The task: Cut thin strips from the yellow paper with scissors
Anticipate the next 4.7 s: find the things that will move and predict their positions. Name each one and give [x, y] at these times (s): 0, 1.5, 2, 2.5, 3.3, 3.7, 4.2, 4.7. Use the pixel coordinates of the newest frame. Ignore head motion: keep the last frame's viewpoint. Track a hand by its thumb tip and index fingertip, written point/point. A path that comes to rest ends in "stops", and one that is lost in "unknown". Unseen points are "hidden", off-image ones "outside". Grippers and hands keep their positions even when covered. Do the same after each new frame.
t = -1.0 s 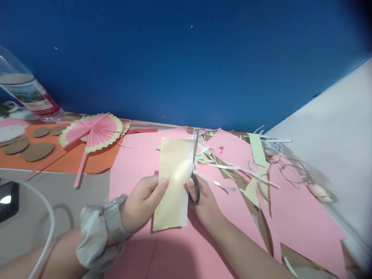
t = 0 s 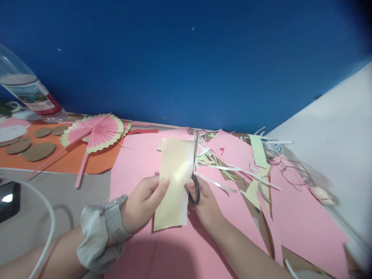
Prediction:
yellow paper sheet: [174, 183] [174, 186] [177, 191] [177, 193] [169, 203] stops
left hand: [173, 179]/[176, 199] [173, 180]/[170, 201] [175, 186]/[170, 204] [173, 183]/[178, 185] [167, 176]/[166, 191] [166, 178]/[173, 191] [164, 179]/[172, 192] [163, 177]/[172, 189]

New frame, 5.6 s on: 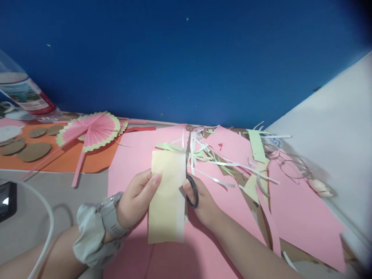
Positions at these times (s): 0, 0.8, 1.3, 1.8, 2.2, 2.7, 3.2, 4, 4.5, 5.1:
yellow paper sheet: [168, 196] [168, 200] [167, 198] [165, 187] [159, 183] [161, 206] [170, 215] [165, 210] [148, 195] [137, 185]
black-handled scissors: [188, 170] [187, 171] [187, 170] [187, 166] [200, 168] [221, 162] [219, 165] [232, 175] [213, 166] [203, 165]
thin cut paper strip: hidden hidden hidden [191, 204] [178, 188] [205, 175] [202, 174] [187, 162] [171, 199] [184, 178]
left hand: [161, 173]/[171, 182] [161, 172]/[170, 186] [162, 172]/[171, 182] [160, 163]/[167, 171] [162, 162]/[164, 162] [171, 180]/[180, 176] [180, 195]/[187, 200] [168, 178]/[164, 191] [164, 161]/[168, 167] [155, 156]/[163, 159]
right hand: [181, 177]/[176, 192] [180, 179]/[178, 193] [181, 179]/[181, 192] [181, 175]/[182, 189] [179, 181]/[182, 157] [211, 170]/[194, 150] [225, 179]/[188, 159] [211, 170]/[206, 151] [200, 166]/[187, 166] [191, 166]/[185, 171]

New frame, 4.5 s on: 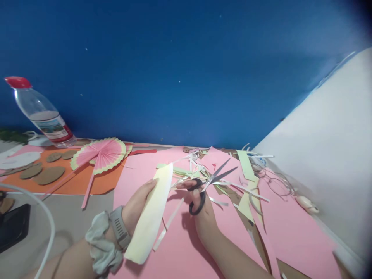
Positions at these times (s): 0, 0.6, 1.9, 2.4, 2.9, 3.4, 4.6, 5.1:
yellow paper sheet: [151, 215] [141, 205] [154, 196] [156, 195] [177, 174] [142, 152] [146, 164] [145, 164]
black-handled scissors: [206, 185] [198, 185] [190, 191] [185, 192] [203, 189] [173, 214] stops
thin cut paper strip: [171, 218] [183, 197] hidden hidden hidden hidden hidden hidden
left hand: [165, 181]/[168, 187] [157, 177]/[164, 180] [150, 176]/[152, 175] [152, 180]/[152, 175] [179, 201]/[180, 212] [158, 187]/[158, 204] [162, 194]/[164, 215] [162, 194]/[164, 218]
right hand: [195, 186]/[185, 185] [188, 185]/[184, 190] [177, 198]/[175, 189] [171, 204]/[173, 204] [184, 190]/[186, 196] [164, 226]/[164, 221] [166, 227]/[168, 231] [167, 227]/[168, 231]

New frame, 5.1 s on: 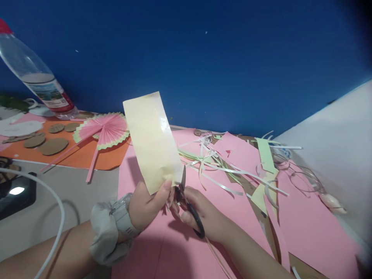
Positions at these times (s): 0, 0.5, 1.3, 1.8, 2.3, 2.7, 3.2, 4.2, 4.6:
yellow paper sheet: [152, 142] [151, 142] [152, 142] [152, 141] [157, 137] [155, 135] [155, 134] [154, 132] [151, 132]
black-handled scissors: [184, 200] [184, 198] [182, 194] [182, 192] [182, 191] [183, 190] [182, 188] stops
left hand: [171, 177]/[171, 201] [170, 178]/[170, 201] [169, 175]/[169, 202] [169, 175]/[170, 198] [167, 173]/[168, 198] [166, 173]/[167, 197] [166, 171]/[170, 191] [166, 172]/[168, 195] [165, 171]/[165, 197]
right hand: [177, 213]/[175, 215] [177, 213]/[174, 215] [176, 212]/[171, 212] [179, 210]/[173, 211] [180, 209]/[173, 211] [176, 205]/[173, 209] [172, 202]/[174, 208] [171, 200]/[173, 209] [171, 199]/[174, 208]

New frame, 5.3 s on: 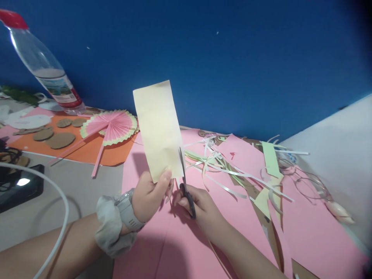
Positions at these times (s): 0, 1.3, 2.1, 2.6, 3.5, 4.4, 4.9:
yellow paper sheet: [158, 130] [157, 130] [158, 134] [161, 135] [162, 135] stops
left hand: [169, 167]/[168, 192] [169, 166]/[167, 191] [161, 158]/[163, 172] [164, 161]/[166, 173] [165, 161]/[167, 176] stops

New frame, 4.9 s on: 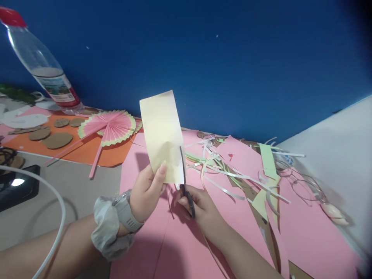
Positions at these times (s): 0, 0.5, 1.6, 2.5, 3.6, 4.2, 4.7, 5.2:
yellow paper sheet: [163, 137] [165, 138] [164, 141] [158, 152] [166, 162] [171, 170] stops
black-handled scissors: [185, 184] [185, 184] [185, 183] [180, 185] [191, 200] [193, 196] [192, 193] [191, 191]
left hand: [166, 163]/[168, 176] [166, 164]/[167, 179] [166, 164]/[170, 171] [158, 156]/[162, 156] [169, 170]/[176, 176] [176, 174]/[179, 191] [178, 177]/[180, 190] [178, 176]/[180, 190]
right hand: [178, 194]/[183, 208] [179, 194]/[184, 208] [176, 193]/[184, 208] [171, 200]/[180, 210] [172, 211]/[176, 214] [182, 204]/[166, 197] [180, 200]/[179, 208] [178, 200]/[178, 207]

